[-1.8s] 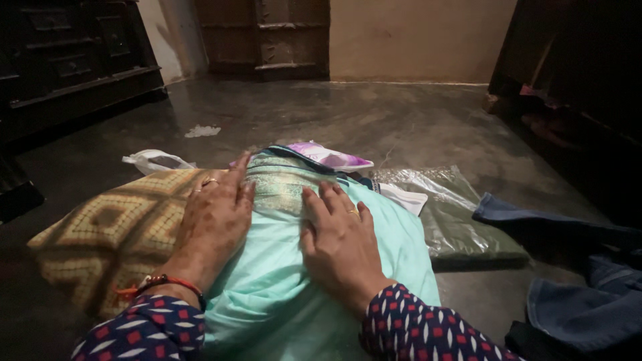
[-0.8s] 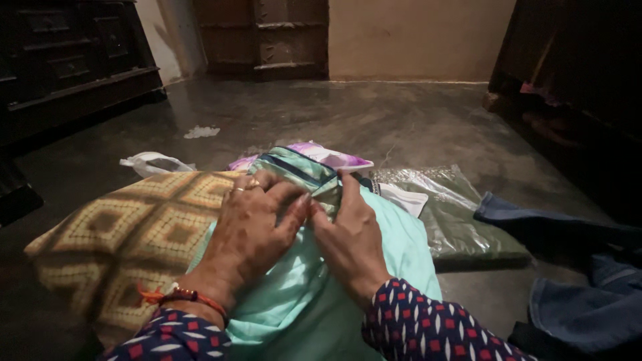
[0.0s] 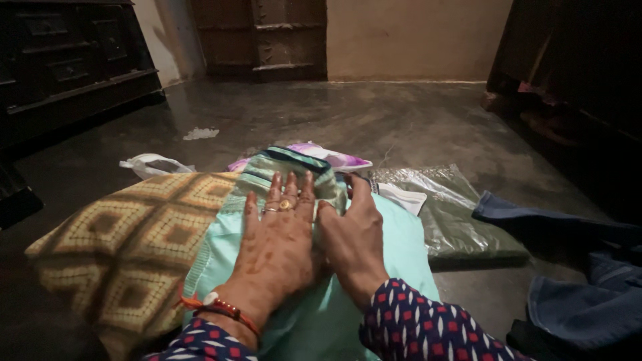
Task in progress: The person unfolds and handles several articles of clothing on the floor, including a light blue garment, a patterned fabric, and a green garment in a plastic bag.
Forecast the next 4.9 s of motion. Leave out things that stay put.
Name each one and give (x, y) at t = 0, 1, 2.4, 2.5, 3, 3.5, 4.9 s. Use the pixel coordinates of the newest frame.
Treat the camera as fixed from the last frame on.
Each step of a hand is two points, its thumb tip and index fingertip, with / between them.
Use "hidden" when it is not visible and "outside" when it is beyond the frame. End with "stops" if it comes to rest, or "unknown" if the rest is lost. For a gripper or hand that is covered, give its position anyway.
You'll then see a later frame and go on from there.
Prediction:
mint green garment with gold border: (316, 256) (271, 240) (270, 242) (270, 243) (264, 243) stops
left hand: (326, 253)/(309, 172) (171, 171)/(138, 117) (229, 199)/(231, 185) (224, 197)/(227, 187) (190, 186)/(187, 189) (185, 168)/(177, 151) (282, 220)/(275, 214)
right hand: (327, 200)/(345, 175) (298, 227)/(299, 183) (302, 237)/(298, 195) (303, 236)/(298, 196) (301, 231)/(301, 196) (301, 229)/(303, 198) (308, 232)/(302, 203)

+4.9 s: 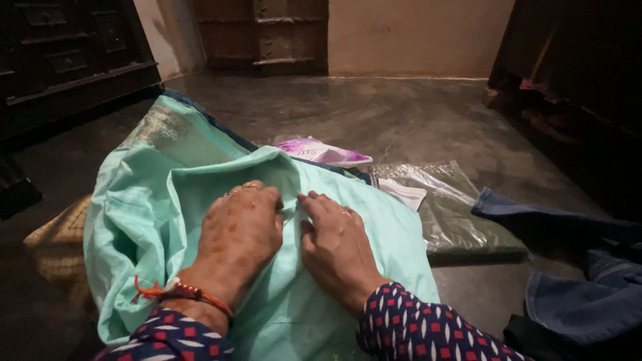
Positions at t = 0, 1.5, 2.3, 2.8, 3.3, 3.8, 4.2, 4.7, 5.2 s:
left hand: (281, 213)/(274, 207) (238, 184)/(226, 180) (283, 205)/(276, 193) (225, 215)/(226, 162) (220, 177)/(210, 181) (301, 207)/(290, 206) (254, 179)/(240, 174) (181, 179)/(158, 151) (218, 178)/(226, 155)
right hand: (307, 226)/(301, 197) (303, 221)/(302, 185) (298, 231)/(289, 210) (300, 231)/(289, 208) (295, 228)/(288, 207) (301, 220)/(310, 169) (298, 227)/(294, 199) (298, 227)/(296, 199) (305, 228)/(289, 203)

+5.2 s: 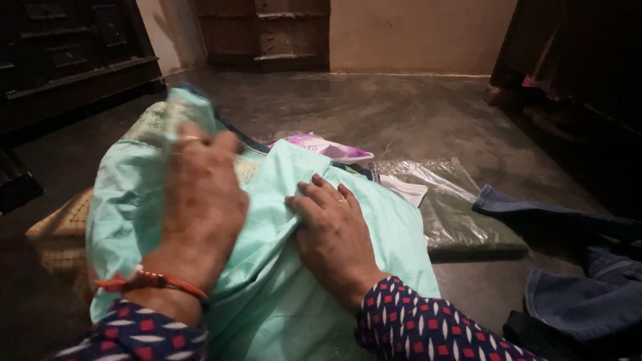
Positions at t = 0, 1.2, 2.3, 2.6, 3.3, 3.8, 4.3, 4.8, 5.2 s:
mint green garment with gold border: (263, 241) (258, 242) (261, 243) (263, 243) (296, 258) (299, 261) (300, 257) (282, 251) (249, 231)
left hand: (217, 175)/(225, 151) (290, 218)/(277, 183) (207, 183)/(181, 152) (179, 191)/(148, 156) (276, 184)/(269, 145) (302, 213)/(290, 196) (306, 244)/(295, 178) (233, 182)/(234, 161) (154, 140)/(149, 124)
right hand: (306, 226)/(289, 200) (304, 224)/(300, 190) (312, 223)/(293, 195) (313, 223)/(294, 196) (314, 222)/(296, 193) (300, 221)/(312, 175) (310, 213)/(322, 170) (283, 224)/(299, 168) (283, 219)/(292, 181)

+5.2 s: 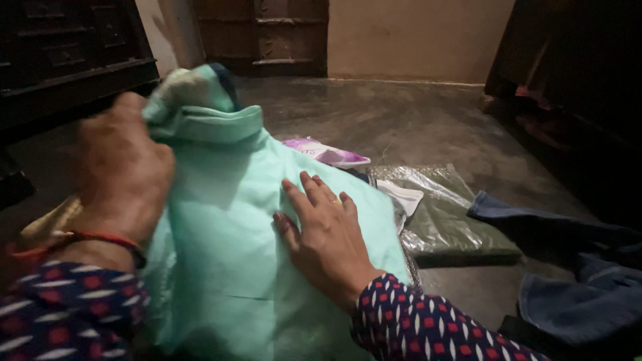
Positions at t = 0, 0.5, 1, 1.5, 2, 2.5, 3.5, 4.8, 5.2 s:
mint green garment with gold border: (246, 231) (173, 214) (176, 217) (157, 216) (344, 195) stops
olive green garment in plastic bag: (443, 216) (443, 216) (443, 216) (443, 216) (443, 216) (443, 216) (461, 185) (496, 198) (505, 202)
left hand: (151, 140)/(147, 123) (75, 107)/(64, 77) (171, 124)/(165, 85) (266, 193)/(270, 172) (295, 180)/(283, 158) (397, 209)/(392, 181) (462, 201)/(460, 185) (498, 207)/(503, 205) (505, 211)/(498, 187)
right hand: (280, 219)/(289, 182) (273, 227)/(278, 190) (274, 230)/(277, 195) (284, 228)/(281, 198) (338, 213)/(341, 191) (419, 200)/(413, 180) (450, 206)/(453, 196) (516, 220)/(513, 197) (525, 205)/(518, 205)

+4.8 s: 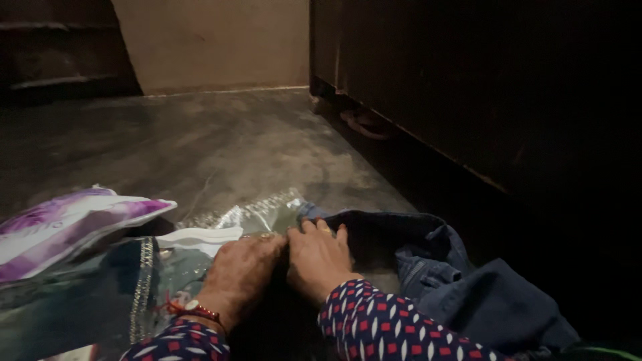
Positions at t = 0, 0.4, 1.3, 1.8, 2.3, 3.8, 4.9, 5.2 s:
olive green garment in plastic bag: (273, 241) (272, 249) (255, 265) (245, 240) (186, 203) outside outside outside
left hand: (272, 253)/(280, 247) (267, 265)/(260, 233) (226, 226)/(240, 221) (227, 204)/(233, 178) (136, 141)/(142, 125) outside outside outside
right hand: (294, 263)/(291, 234) (292, 248)/(288, 249) (282, 248)/(283, 231) (278, 212)/(268, 181) (183, 225)/(186, 152) outside outside outside

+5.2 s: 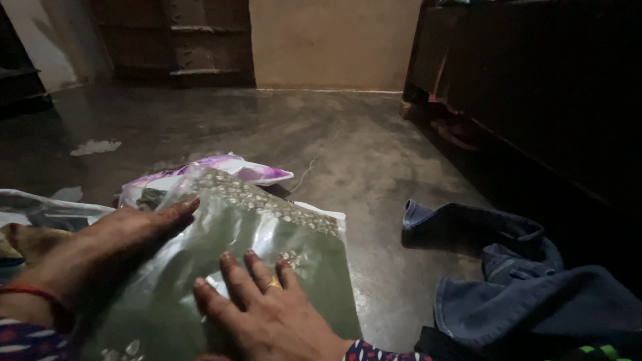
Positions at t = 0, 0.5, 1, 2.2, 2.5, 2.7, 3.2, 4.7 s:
olive green garment in plastic bag: (231, 276) (212, 271) (184, 276) (190, 275) (150, 274) (165, 273) (173, 287) (160, 293)
left hand: (180, 212)/(161, 234) (151, 226)/(150, 250) (72, 207)/(111, 231) (120, 229)/(123, 244) (64, 215)/(83, 236) (69, 225)/(81, 242) (116, 259)/(60, 226) (282, 333)/(262, 258)
right hand: (204, 358)/(202, 282) (196, 350)/(182, 288) (245, 284)/(245, 246) (224, 292)/(227, 242) (218, 302)/(221, 254) (226, 300)/(230, 254) (227, 292)/(234, 245) (271, 262)/(267, 231)

